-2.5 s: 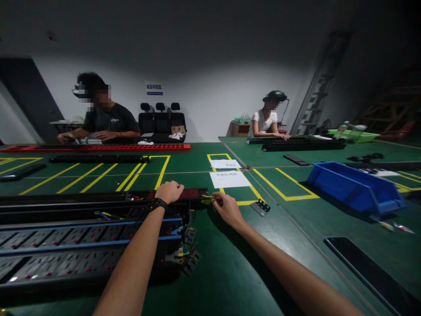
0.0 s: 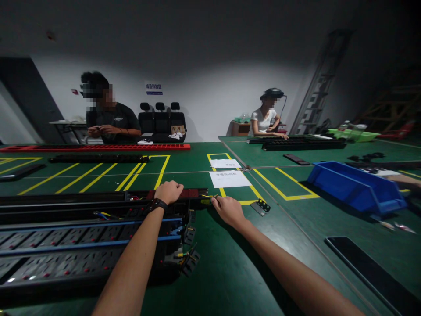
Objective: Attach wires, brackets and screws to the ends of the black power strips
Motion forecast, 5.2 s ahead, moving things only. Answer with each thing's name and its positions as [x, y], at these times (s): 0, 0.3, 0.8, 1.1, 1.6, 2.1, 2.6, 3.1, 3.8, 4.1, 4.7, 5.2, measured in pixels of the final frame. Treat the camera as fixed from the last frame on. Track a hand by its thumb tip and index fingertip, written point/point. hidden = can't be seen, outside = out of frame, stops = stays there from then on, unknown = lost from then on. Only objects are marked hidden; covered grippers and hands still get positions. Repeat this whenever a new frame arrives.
right hand: [213, 199]/[218, 206] [213, 199]/[218, 205] [213, 199]/[218, 205] [213, 199]/[218, 205] [213, 199]/[218, 205] [213, 199]/[218, 205] [213, 199]/[218, 205] [215, 197]/[218, 200] [215, 199]/[213, 198] [227, 189]/[229, 192] [257, 202]/[260, 206] [257, 200]/[258, 203]

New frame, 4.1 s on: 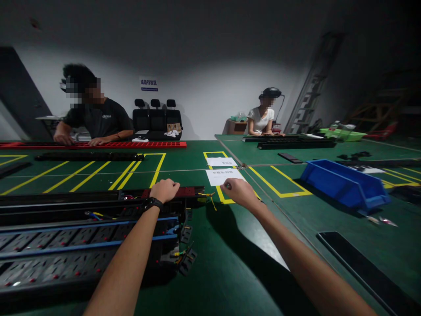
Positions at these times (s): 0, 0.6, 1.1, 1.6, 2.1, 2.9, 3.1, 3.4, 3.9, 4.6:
black metal end bracket: [257, 205] [258, 205] [257, 206] [258, 205] [257, 199] [216, 190] [214, 190] [213, 191] [213, 194] [213, 197]
right hand: [223, 188]/[225, 190] [253, 200]/[255, 204] [253, 198]/[253, 201] [254, 201]/[252, 202] [266, 203]/[255, 202] [221, 193]/[216, 189] [219, 193]/[214, 190] [217, 194]/[213, 190] [213, 196]/[211, 195] [211, 198]/[209, 199]

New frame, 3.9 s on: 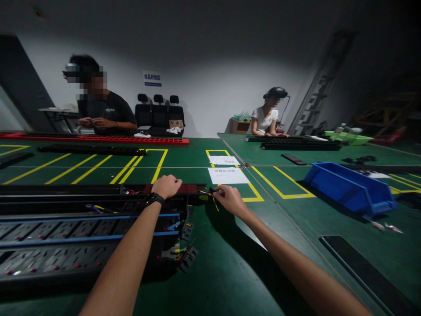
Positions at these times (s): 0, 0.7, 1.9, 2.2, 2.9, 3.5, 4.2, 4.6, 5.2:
black metal end bracket: [188, 259] [188, 259] [188, 259] [188, 259] [188, 259] [188, 259] [188, 259] [187, 261] [235, 272]
left hand: [180, 180]/[176, 187] [179, 180]/[176, 187] [178, 180]/[176, 187] [178, 181]/[175, 187] [178, 181]/[175, 188] [178, 181]/[175, 188] [176, 199]/[178, 195] [185, 259]/[180, 258] [221, 270]/[226, 269]
right hand: [215, 194]/[212, 193] [213, 196]/[211, 196] [213, 197]/[211, 196] [212, 197]/[211, 197] [212, 197]/[211, 197] [228, 182]/[219, 190] [228, 182]/[219, 189] stops

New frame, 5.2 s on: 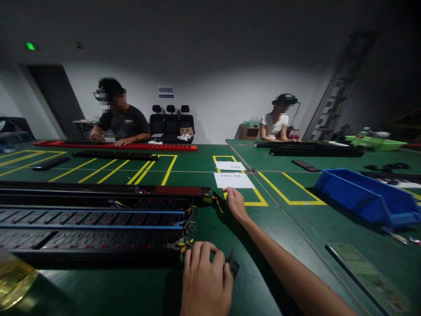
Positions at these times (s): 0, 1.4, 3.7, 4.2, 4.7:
right hand: [229, 187]/[222, 193] [208, 237]/[204, 234] [186, 223]/[185, 224] stops

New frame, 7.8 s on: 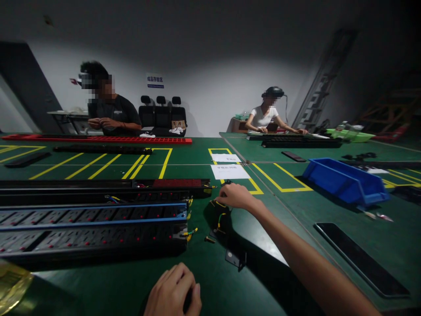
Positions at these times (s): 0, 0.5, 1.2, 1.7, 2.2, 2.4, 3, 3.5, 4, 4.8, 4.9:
yellow-green ground wire: [220, 217] [218, 207] stops
left hand: [189, 282]/[194, 294] [192, 282]/[194, 297] [198, 287]/[195, 297] [198, 293]/[194, 301] stops
right hand: [219, 198]/[221, 200] [238, 205]/[238, 208] [241, 207]/[236, 205] [241, 208]/[236, 205] [242, 211]/[235, 208] stops

